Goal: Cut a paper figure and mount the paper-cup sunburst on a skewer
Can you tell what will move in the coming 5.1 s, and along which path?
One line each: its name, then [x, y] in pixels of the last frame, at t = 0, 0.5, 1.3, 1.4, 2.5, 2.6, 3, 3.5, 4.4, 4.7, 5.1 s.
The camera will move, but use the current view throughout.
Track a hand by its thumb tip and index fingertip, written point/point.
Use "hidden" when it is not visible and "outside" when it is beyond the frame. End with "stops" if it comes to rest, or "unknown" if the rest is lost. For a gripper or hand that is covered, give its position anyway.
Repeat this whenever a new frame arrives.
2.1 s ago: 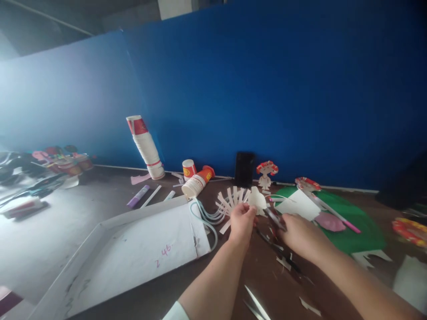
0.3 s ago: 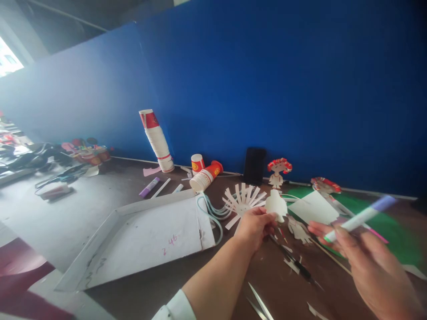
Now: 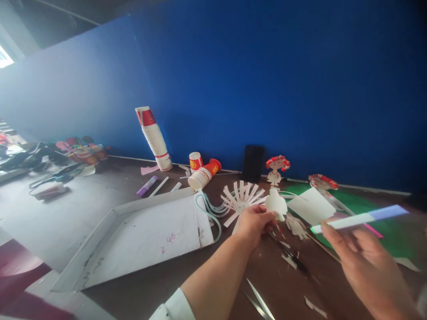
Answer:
white paper figure cutout: [276, 204] [279, 212] [292, 228] hidden hidden hidden hidden [281, 232] stops
white marker with green end: [357, 220] [366, 229] [341, 228] [339, 228] [328, 226] [344, 232] [383, 238] [334, 239] [319, 243] stops
left hand: [281, 212]/[269, 214] [281, 221]/[276, 220] [289, 224]/[288, 221] [301, 231]/[301, 228] [301, 213]/[292, 223] [314, 229]/[304, 240] [298, 233]/[287, 233] [306, 271]/[288, 258] [301, 269]/[292, 254] stops
right hand: [324, 225]/[321, 222] [324, 225]/[323, 225] [311, 228]/[307, 227] [311, 227]/[307, 227] [326, 233]/[309, 220] [326, 229]/[313, 228] [347, 225]/[335, 223] [311, 234]/[305, 234] [299, 238]/[294, 241] stops

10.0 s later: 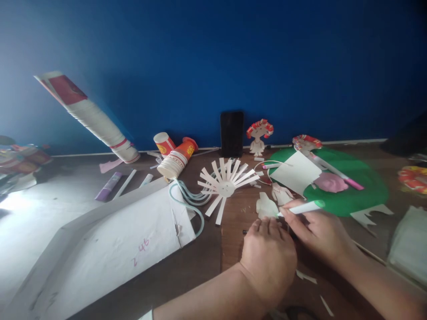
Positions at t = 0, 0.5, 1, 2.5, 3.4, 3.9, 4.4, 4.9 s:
white marker with green end: [302, 208] [303, 209] [309, 208] [300, 205] [300, 205] [311, 208] [357, 223] [340, 220]
left hand: [286, 236]/[280, 224] [288, 237]/[280, 225] [291, 238]/[280, 225] [288, 238]/[280, 225] [285, 236]/[280, 225] [293, 239]/[282, 230] [292, 230]/[287, 221] [284, 225]/[286, 219]
right hand: [285, 208]/[284, 216] [287, 209]/[284, 216] [289, 206]/[284, 207] [281, 205]/[279, 211] [283, 207]/[284, 217] [290, 206]/[287, 211] [319, 218]/[312, 227] [311, 217]/[303, 221]

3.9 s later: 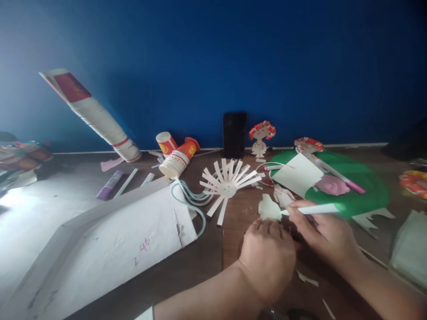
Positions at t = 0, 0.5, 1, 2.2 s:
white marker with green end: [314, 210] [374, 229] [355, 225] [358, 209]
left hand: [295, 241]/[283, 231] [295, 231]/[289, 222] [287, 227]/[288, 220] [255, 202]/[251, 201]
right hand: [292, 208]/[289, 212] [323, 220]/[315, 229] [315, 219]/[306, 223] [325, 199]/[360, 223]

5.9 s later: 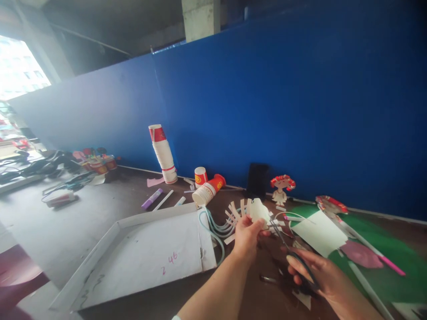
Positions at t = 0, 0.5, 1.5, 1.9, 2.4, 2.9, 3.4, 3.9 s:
white paper figure cutout: [260, 212] [264, 216] [267, 219] [269, 219] stops
left hand: [268, 217]/[260, 219] [273, 221]/[266, 222] [276, 225]/[269, 224] [277, 226]/[270, 224] [277, 225]/[271, 224] [277, 226]/[270, 224] [277, 225]/[271, 224] [278, 226]/[275, 228]
right hand: [288, 255]/[282, 255] [286, 255]/[279, 253] [289, 251]/[280, 253] [288, 252]/[280, 253] [288, 252]/[287, 265] [287, 252]/[281, 256] [285, 254]/[287, 267] [286, 254]/[279, 254]

